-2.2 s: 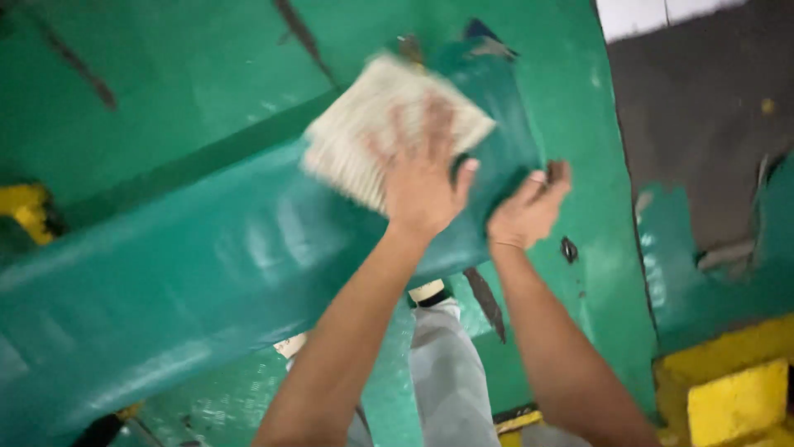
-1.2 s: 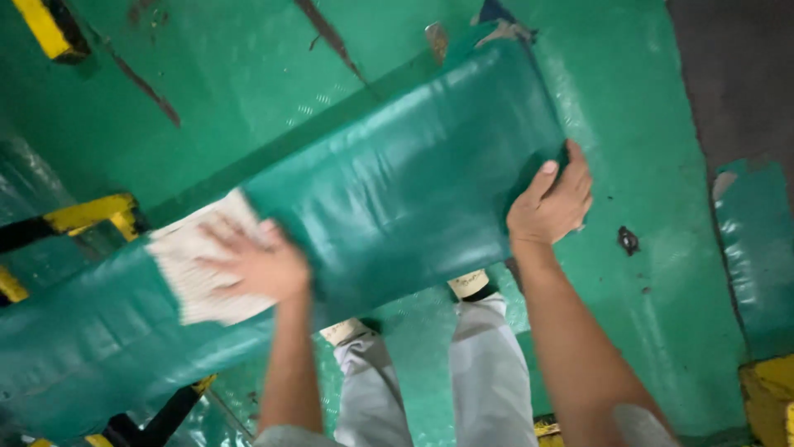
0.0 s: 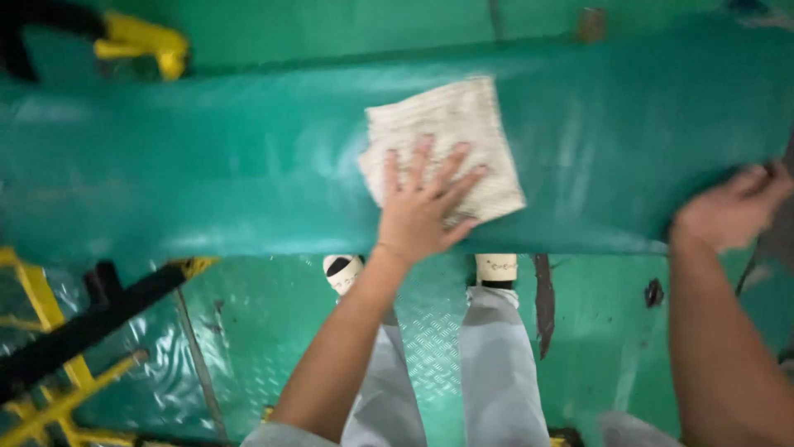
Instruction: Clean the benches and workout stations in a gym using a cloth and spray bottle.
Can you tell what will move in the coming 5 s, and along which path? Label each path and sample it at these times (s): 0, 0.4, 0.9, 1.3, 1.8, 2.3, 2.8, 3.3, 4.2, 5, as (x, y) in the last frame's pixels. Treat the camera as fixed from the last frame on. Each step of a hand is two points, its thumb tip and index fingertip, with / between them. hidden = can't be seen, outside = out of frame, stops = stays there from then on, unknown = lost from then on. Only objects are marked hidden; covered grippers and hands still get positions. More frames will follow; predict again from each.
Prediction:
cream knitted cleaning cloth: (440, 149) (109, 195) (100, 230) outside outside outside outside outside (22, 219) (410, 158)
left hand: (477, 221)/(482, 167) (202, 197)/(140, 169) (122, 196)/(84, 216) outside (19, 135)/outside outside outside outside (78, 206)/(42, 196) (315, 190)/(263, 141)
right hand: (757, 173)/(776, 160) (547, 175)/(575, 145) (196, 141)/(189, 116) (192, 141)/(186, 111) (181, 137)/(171, 102) (45, 155)/(27, 113) (41, 152)/(26, 112) (40, 153)/(24, 113) (124, 156)/(88, 136) (395, 201)/(401, 141)

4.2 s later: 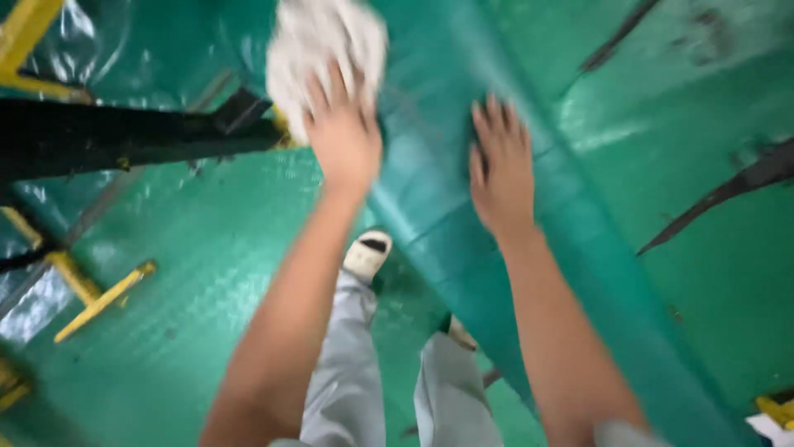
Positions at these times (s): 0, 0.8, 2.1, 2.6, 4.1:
cream knitted cleaning cloth: (325, 60) (621, 384) (506, 372) outside outside
left hand: (374, 106)/(362, 66) (550, 330)/(576, 279) outside outside outside
right hand: (475, 149)/(478, 108) (579, 392)/(632, 373) outside outside outside

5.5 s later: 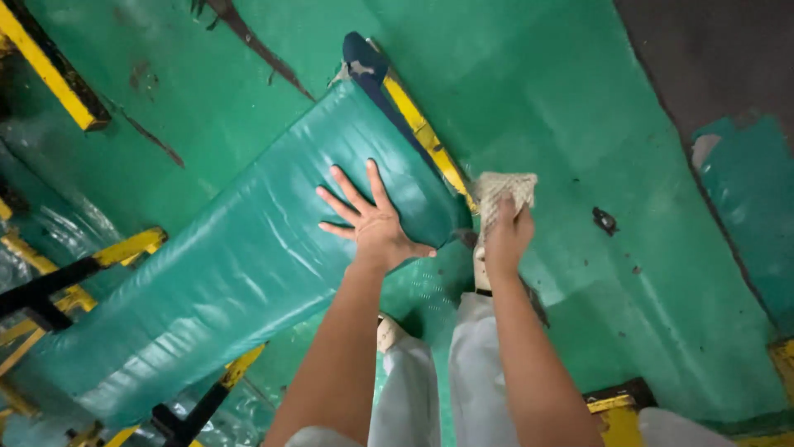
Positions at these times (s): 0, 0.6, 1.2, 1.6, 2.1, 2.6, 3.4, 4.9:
cream knitted cleaning cloth: (502, 209) (518, 189) (318, 267) (247, 210) (243, 211) (269, 188) (161, 333) outside
left hand: (437, 256)/(362, 161) (432, 253)/(362, 158) (261, 305)/(201, 262) (262, 320)/(204, 260) (262, 318)/(206, 258) (261, 316)/(200, 259) (165, 363)/(143, 346) outside
right hand: (506, 197)/(499, 193) (548, 204)/(535, 191) (306, 290)/(304, 247) (230, 229)/(225, 189) (215, 230)/(208, 194) (246, 200)/(248, 163) (175, 353)/(154, 333) outside

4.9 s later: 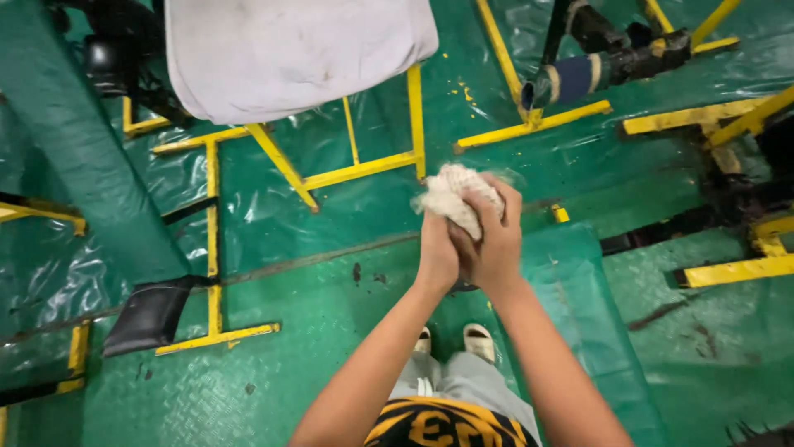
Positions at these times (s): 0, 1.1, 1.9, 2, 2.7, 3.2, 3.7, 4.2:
cream knitted cleaning cloth: (459, 199) (528, 214) (509, 228) (496, 273) (536, 244) (526, 246) (500, 258) (520, 287)
left hand: (442, 204)/(447, 174) (421, 219)/(439, 207) (451, 243)/(455, 233) (455, 247)/(456, 233) (464, 263)/(452, 230) (463, 261)/(450, 231) stops
right hand: (458, 223)/(477, 194) (527, 245)/(543, 214) (524, 259)/(496, 242) (501, 267)/(478, 245) (536, 264)/(536, 228) (515, 272)/(540, 250) (516, 269)/(526, 251) (518, 287)/(522, 263)

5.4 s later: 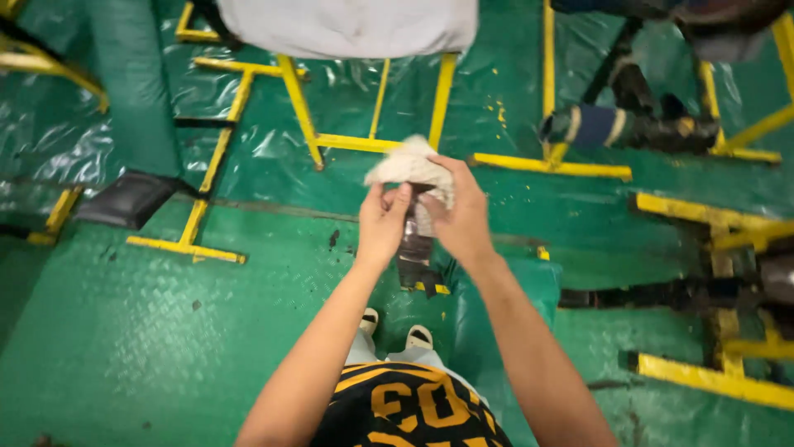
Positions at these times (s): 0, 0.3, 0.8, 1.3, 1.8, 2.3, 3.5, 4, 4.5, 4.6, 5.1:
cream knitted cleaning cloth: (413, 171) (469, 190) (292, 221) (114, 160) (127, 130) (115, 99) (99, 167) (116, 167) (142, 180) (123, 183) (140, 186)
left hand: (402, 186)/(402, 177) (373, 204)/(384, 196) (272, 229)/(294, 221) (132, 166)/(130, 159) (88, 104)/(93, 101) (88, 99)/(94, 98) (82, 160)/(79, 150) (87, 179)/(91, 181) (80, 177)/(91, 181) (70, 178)/(88, 182) (101, 193)/(102, 179)
right hand: (415, 207)/(433, 156) (473, 198)/(490, 170) (290, 212)/(302, 196) (262, 215)/(275, 214) (156, 111)/(164, 119) (138, 99)/(138, 92) (117, 174)/(126, 157) (100, 178)/(99, 165) (131, 194)/(131, 179) (117, 194)/(122, 173) (135, 182)/(160, 178)

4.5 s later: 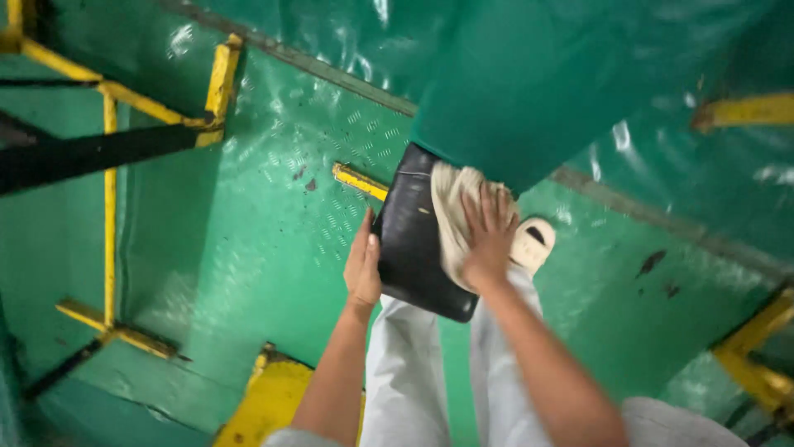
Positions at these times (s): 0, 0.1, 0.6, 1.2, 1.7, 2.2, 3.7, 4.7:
cream knitted cleaning cloth: (465, 221) (429, 220) (466, 243) (522, 134) (476, 91) (511, 33) hidden hidden
left hand: (374, 235)/(372, 209) (357, 234)/(365, 208) (405, 261)/(397, 215) (423, 240)/(400, 195) (455, 192)/(403, 127) (433, 81)/(418, 75) outside outside
right hand: (445, 251)/(444, 214) (418, 243)/(428, 197) (462, 239)/(502, 226) (497, 185)/(508, 135) (454, 140)/(426, 94) (484, 86)/(443, 41) unknown

